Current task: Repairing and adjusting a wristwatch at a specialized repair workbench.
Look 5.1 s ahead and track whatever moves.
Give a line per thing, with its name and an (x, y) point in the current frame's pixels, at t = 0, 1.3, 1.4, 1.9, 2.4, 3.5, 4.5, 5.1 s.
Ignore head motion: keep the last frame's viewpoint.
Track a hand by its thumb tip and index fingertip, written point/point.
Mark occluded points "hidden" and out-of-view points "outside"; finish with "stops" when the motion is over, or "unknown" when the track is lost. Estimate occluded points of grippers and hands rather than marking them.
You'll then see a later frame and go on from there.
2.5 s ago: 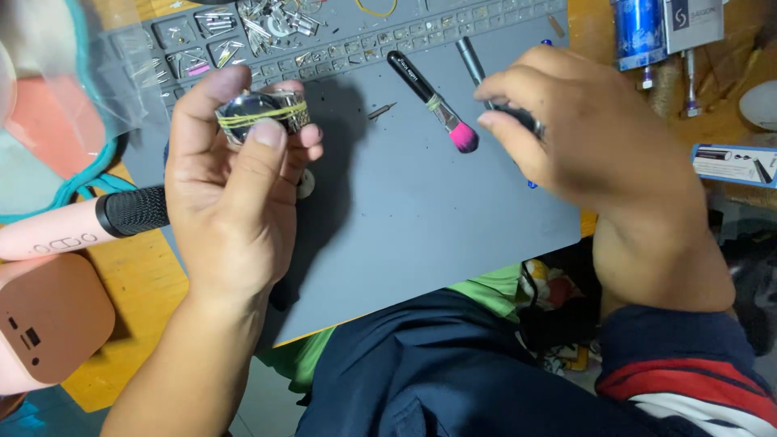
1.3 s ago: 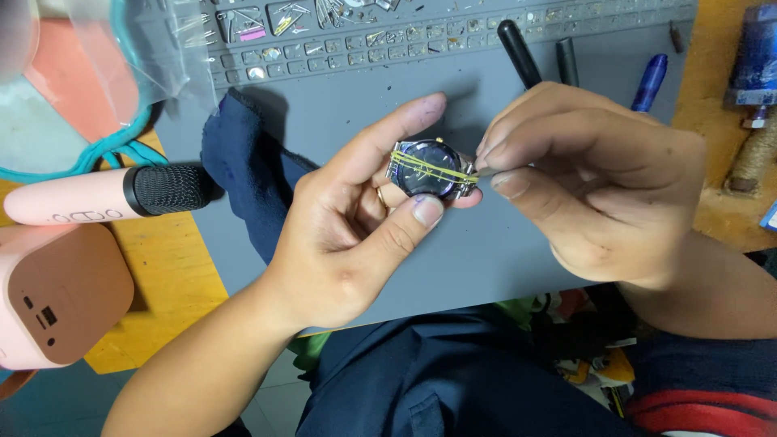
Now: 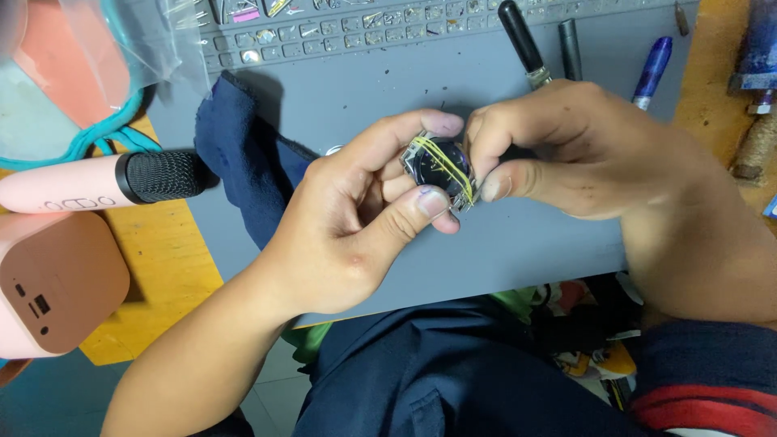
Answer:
silver wristwatch with dark dial: (438, 170) (460, 199) (452, 191) (426, 163) (433, 170) (398, 120) (436, 151) (389, 118)
yellow rubber band: (444, 166) (461, 195) (454, 188) (426, 160) (438, 165) (398, 109) (540, 77) (527, 18)
small pointed metal tool: hidden (523, 158) (513, 131) (465, 177) (465, 192) (490, 82) hidden (525, 94)
left hand: (438, 200)/(452, 126) (442, 227)/(479, 117) (441, 220)/(457, 107) (410, 177)/(448, 89) (420, 184)/(454, 94) (398, 146)/(393, 53) (432, 193)/(434, 107) (395, 151)/(389, 64)
right hand: (491, 197)/(494, 195) (538, 156)/(522, 158) (528, 131)/(522, 126) (475, 183)/(478, 160) (473, 199)/(480, 187) (508, 75)/(513, 80) (578, 90)/(544, 118) (588, 15)/(552, 26)

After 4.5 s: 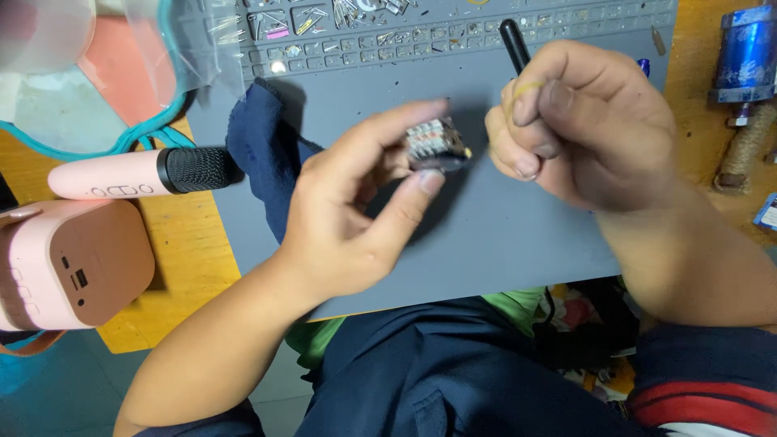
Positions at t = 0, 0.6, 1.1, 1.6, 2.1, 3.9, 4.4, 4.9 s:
silver wristwatch with dark dial: (437, 146) (398, 118) (407, 130) (394, 136) (431, 134) (436, 144) (438, 138) (425, 127)
yellow rubber band: (526, 89) (518, 43) (480, 21) outside stops
left hand: (433, 183)/(435, 108) (402, 145)/(399, 74) (407, 162)/(414, 90) (411, 169)/(417, 92) (397, 159)/(430, 103) (411, 147)/(436, 96) (411, 145)/(436, 107) (379, 127)/(423, 98)
right hand: (553, 95)/(527, 118) (564, 39)/(536, 48) (499, 27)/(500, 17) (475, 107)/(479, 10) (475, 136)/(469, 104) unknown

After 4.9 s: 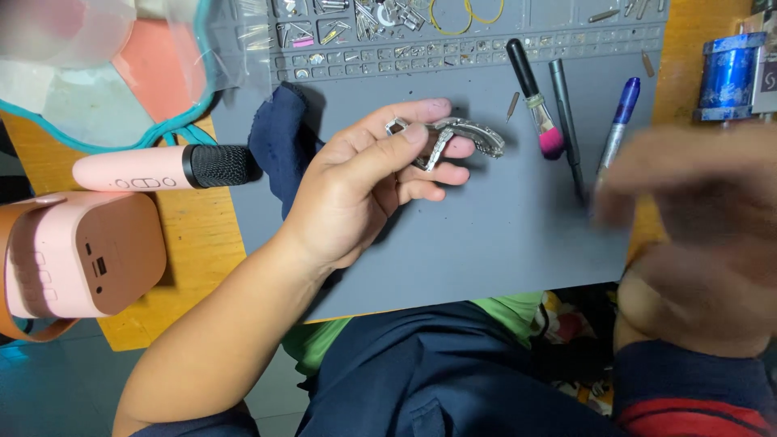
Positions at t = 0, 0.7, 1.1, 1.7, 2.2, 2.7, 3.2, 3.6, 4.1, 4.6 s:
silver wristwatch with dark dial: (449, 137) (454, 167) (468, 195) (462, 168) (452, 158) (446, 157) (446, 153) (444, 154) (446, 153) (443, 144)
small pointed metal tool: (512, 104) (512, 104) (512, 104) (514, 107) (497, 150) (481, 175) (477, 171) (472, 169) (471, 170) (461, 173)
silver watch clasp: hidden (473, 161) (467, 155) (458, 147) (444, 148) hidden hidden hidden hidden hidden
left hand: (411, 134)/(447, 112) (444, 190)/(435, 181) (464, 191)/(464, 195) (438, 136)/(452, 157) (432, 134)/(461, 153) (434, 141)/(464, 162) (436, 143)/(463, 165) (432, 140)/(462, 164) (438, 147)/(464, 169) (433, 149)/(449, 166)
right hand: (556, 208)/(579, 124) (478, 188)/(467, 132) (498, 195)/(490, 128) (523, 97)/(523, 90) (492, 173)/(487, 144) (482, 183)/(489, 162) (472, 179)/(481, 165) (464, 172)/(474, 168) (465, 169)/(476, 166) (450, 173)/(464, 167)

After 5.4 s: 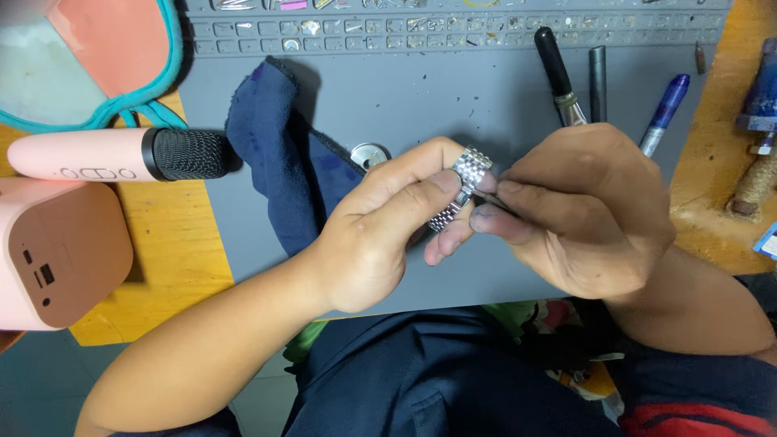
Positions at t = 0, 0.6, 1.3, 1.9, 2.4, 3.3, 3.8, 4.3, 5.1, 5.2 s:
silver wristwatch with dark dial: (464, 182) (465, 169) (462, 154) (467, 156) (466, 158) (475, 156) (476, 158) (470, 166) (481, 173) (483, 183)
small pointed metal tool: (493, 200) (490, 198) (487, 201) (488, 202) (487, 197) (524, 163) (503, 181) (523, 190) (507, 181) (511, 192)
left hand: (449, 178)/(494, 188) (462, 202)/(480, 189) (455, 190)/(462, 191) (453, 184)/(470, 188) (449, 173)/(467, 185) (455, 149)/(477, 173) (455, 149)/(478, 173) (450, 151)/(478, 173) (458, 164)/(484, 191) (464, 174)/(481, 207)
right hand: (466, 206)/(503, 203) (474, 202)/(510, 205) (465, 201)/(499, 201) (467, 204)/(502, 202) (467, 191)/(500, 194) (489, 176)/(532, 157) (482, 180)/(496, 199) (480, 183)/(493, 205) (494, 185)/(530, 189) (494, 202)/(524, 191)

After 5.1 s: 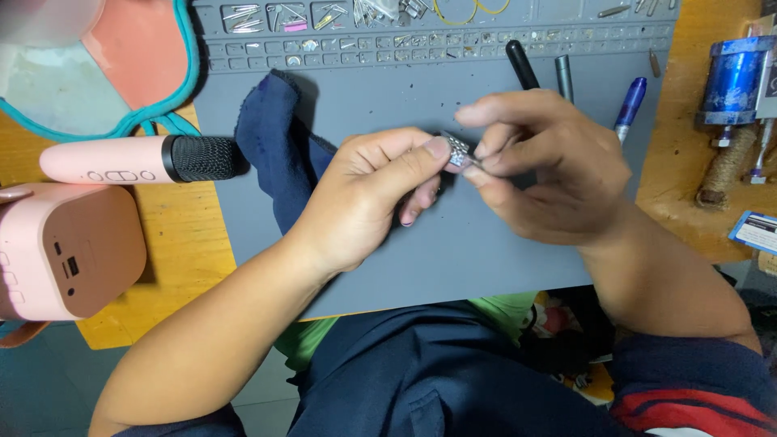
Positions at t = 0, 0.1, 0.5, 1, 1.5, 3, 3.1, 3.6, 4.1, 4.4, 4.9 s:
silver wristwatch with dark dial: (455, 154) (458, 162) (460, 166) (453, 171) (450, 167) (460, 148) (460, 147) (460, 136) stops
small pointed metal tool: (478, 161) (482, 171) (483, 167) hidden hidden (534, 104) (529, 123) (491, 147) (479, 148) stops
silver watch clasp: hidden hidden hidden hidden hidden (447, 136) (449, 135) (449, 117) (456, 123) stops
left hand: (434, 145)/(459, 170) (439, 153)/(457, 183) (442, 151)/(452, 187) (436, 147)/(447, 171) (427, 135)/(442, 157) (436, 149)/(463, 113) (439, 149)/(464, 114) (436, 145)/(462, 122) (442, 145)/(468, 131) stops
right hand: (469, 168)/(496, 164) (470, 183)/(491, 166) (468, 180)/(489, 162) (471, 173)/(497, 153) (484, 167)/(500, 151) (532, 104)/(553, 66) (525, 122)/(539, 101) (498, 154)/(511, 134) (484, 161)/(500, 143) stops

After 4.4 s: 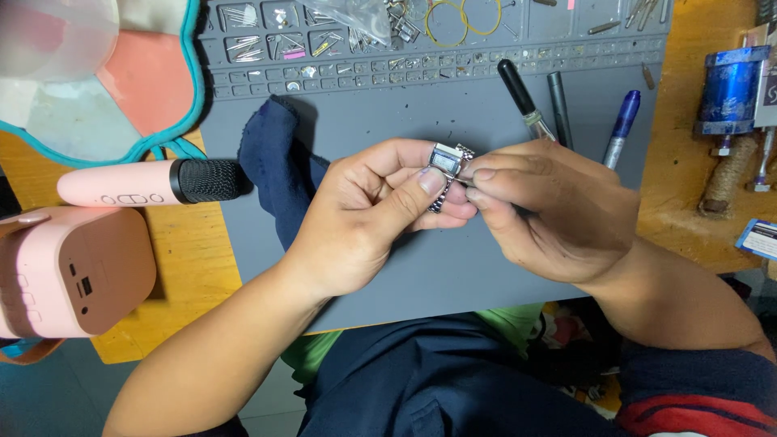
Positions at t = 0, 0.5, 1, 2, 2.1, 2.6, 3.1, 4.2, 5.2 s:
silver wristwatch with dark dial: (448, 172) (449, 173) (449, 173) (443, 177) (443, 177) (439, 166) (456, 178) (434, 187) (436, 202)
small pointed metal tool: (466, 182) (466, 183) (465, 184) (472, 178) (473, 178) (487, 174) hidden hidden (484, 115)
silver watch clasp: (446, 160) (448, 161) (447, 162) (447, 159) (447, 159) (440, 151) (462, 177) (481, 160) (467, 152)
left hand: (432, 182)/(457, 165) (436, 185)/(456, 167) (435, 185)/(458, 168) (436, 187)/(457, 154) (436, 189)/(458, 151) (429, 182)/(447, 143) (447, 204)/(454, 122) (447, 200)/(448, 168) (448, 217)/(448, 203)
right hand: (476, 192)/(486, 176) (477, 193)/(486, 178) (476, 195)/(485, 178) (472, 180)/(484, 169) (472, 177)/(485, 168) (483, 167)/(494, 168) (483, 192)/(465, 135) (484, 171)/(484, 151) (469, 184)/(467, 173)

